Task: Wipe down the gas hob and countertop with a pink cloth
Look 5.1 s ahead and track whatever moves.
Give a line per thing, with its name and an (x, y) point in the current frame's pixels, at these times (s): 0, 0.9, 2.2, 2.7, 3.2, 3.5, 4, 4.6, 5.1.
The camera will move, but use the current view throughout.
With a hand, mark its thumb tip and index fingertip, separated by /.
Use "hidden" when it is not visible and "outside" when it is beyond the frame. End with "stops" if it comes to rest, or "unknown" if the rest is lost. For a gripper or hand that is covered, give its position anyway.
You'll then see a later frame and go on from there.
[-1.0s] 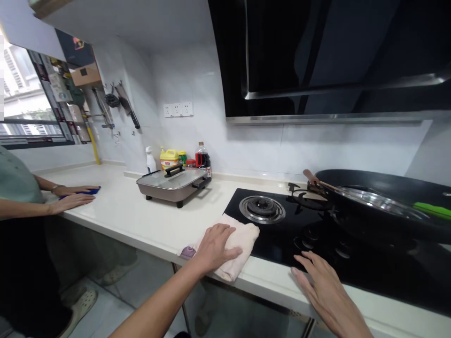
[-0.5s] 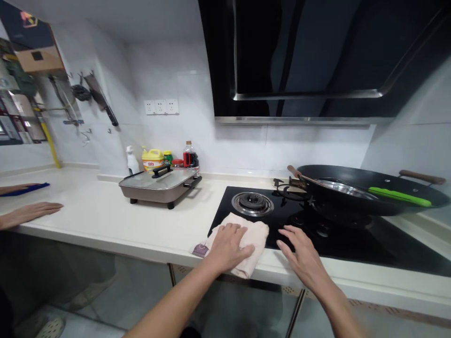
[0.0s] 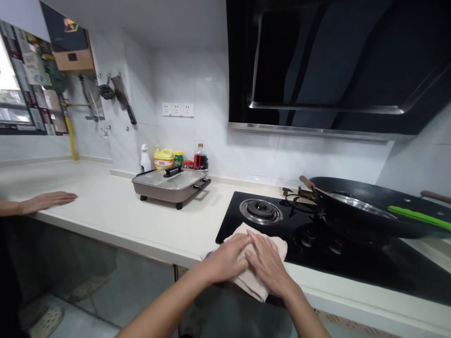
pink cloth with purple trim: (248, 260) (225, 255) (279, 237) (305, 217) (285, 222) (239, 234) (297, 257) (395, 267) (336, 235)
left hand: (248, 257)/(258, 242) (208, 228)/(207, 227) stops
right hand: (247, 249)/(247, 231) (218, 278)/(221, 251) (277, 240)/(267, 230) (299, 215)/(298, 213) (278, 232)/(278, 224) (228, 249)/(231, 231) (294, 260)/(292, 248) (371, 248)/(381, 250) (322, 227)/(323, 228)

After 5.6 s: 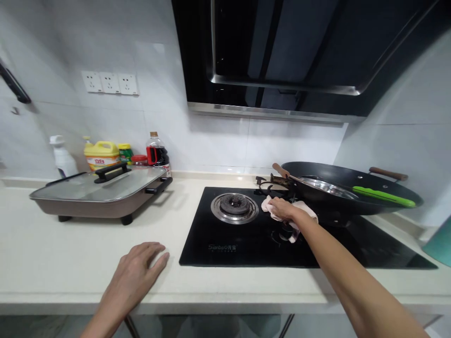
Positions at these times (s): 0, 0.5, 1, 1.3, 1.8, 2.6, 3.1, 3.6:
pink cloth with purple trim: (290, 212) (271, 225) (229, 245) (230, 244) (200, 266) (304, 285) (233, 203) (250, 253)
left hand: (166, 255)/(165, 251) (163, 257)/(165, 254) (161, 259)/(163, 256) (160, 258)/(162, 255) (152, 251)/(156, 252) (161, 255)/(163, 252) stops
right hand: (271, 212)/(267, 210) (247, 236)/(244, 231) (177, 279)/(175, 263) (182, 276)/(184, 252) (151, 321)/(154, 295) (317, 304)/(311, 292) (247, 162)/(249, 155) (248, 257)/(246, 237)

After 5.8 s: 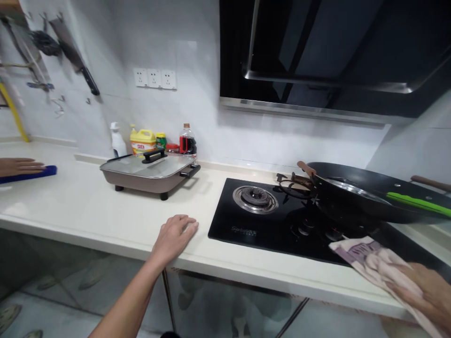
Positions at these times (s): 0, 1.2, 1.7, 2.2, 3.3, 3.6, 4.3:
pink cloth with purple trim: (384, 270) (208, 256) (322, 276) (450, 302) (229, 265) (241, 277) (239, 271)
left hand: (197, 224)/(197, 225) (187, 216)/(190, 218) (195, 220)/(192, 221) (198, 224)/(195, 223) (215, 247)/(215, 227) (243, 283)/(240, 246) (242, 282)/(237, 250)
right hand: (385, 282)/(372, 263) (214, 277)/(217, 260) (346, 300)/(335, 266) outside (239, 295)/(238, 256) (239, 300)/(235, 247) (267, 215)/(268, 216)

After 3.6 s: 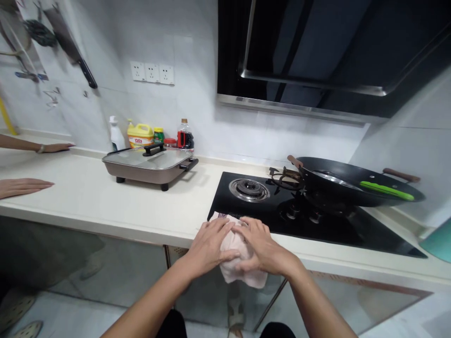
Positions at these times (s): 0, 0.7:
right hand: (235, 266)/(231, 226) (259, 200)/(260, 201)

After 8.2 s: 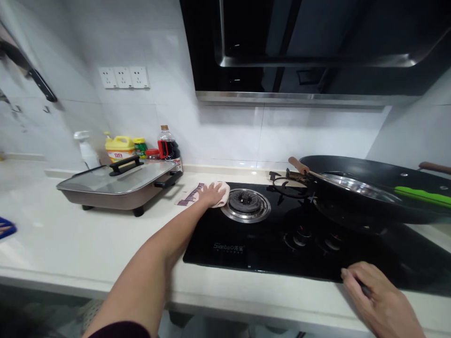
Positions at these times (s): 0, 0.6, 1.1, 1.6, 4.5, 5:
pink cloth with purple trim: (207, 195) (215, 254) (271, 215) (283, 209) (65, 289) (206, 301)
left hand: (228, 195)/(225, 186) (241, 256)/(239, 233) (294, 218)/(291, 207) (308, 215)/(302, 203) (74, 304)/(72, 273) (220, 332)/(217, 292)
right hand: (342, 277)/(348, 285) (342, 275)/(341, 283) (342, 273)/(344, 283) (347, 267)/(348, 280) unknown

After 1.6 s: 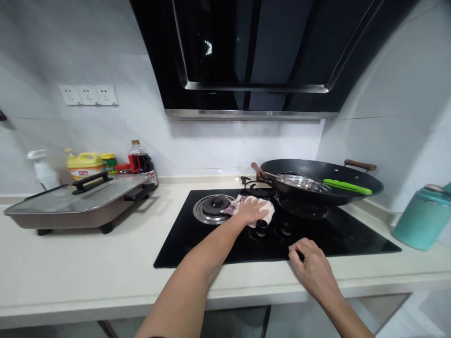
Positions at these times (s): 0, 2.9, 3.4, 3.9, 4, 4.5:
pink cloth with purple trim: (251, 209) (15, 322) (177, 304) (236, 301) (224, 293) (220, 299)
left hand: (269, 211)/(266, 202) (27, 337)/(25, 303) (191, 330)/(187, 292) (248, 308)/(246, 291) (248, 304)/(247, 285) (171, 272)/(180, 260)

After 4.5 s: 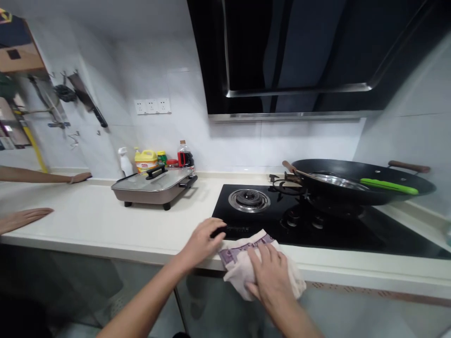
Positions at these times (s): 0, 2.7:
pink cloth with purple trim: (257, 266) (418, 270)
left hand: (223, 235)/(227, 229) (217, 228)/(213, 222)
right hand: (247, 280)/(247, 250) (421, 285)/(424, 258)

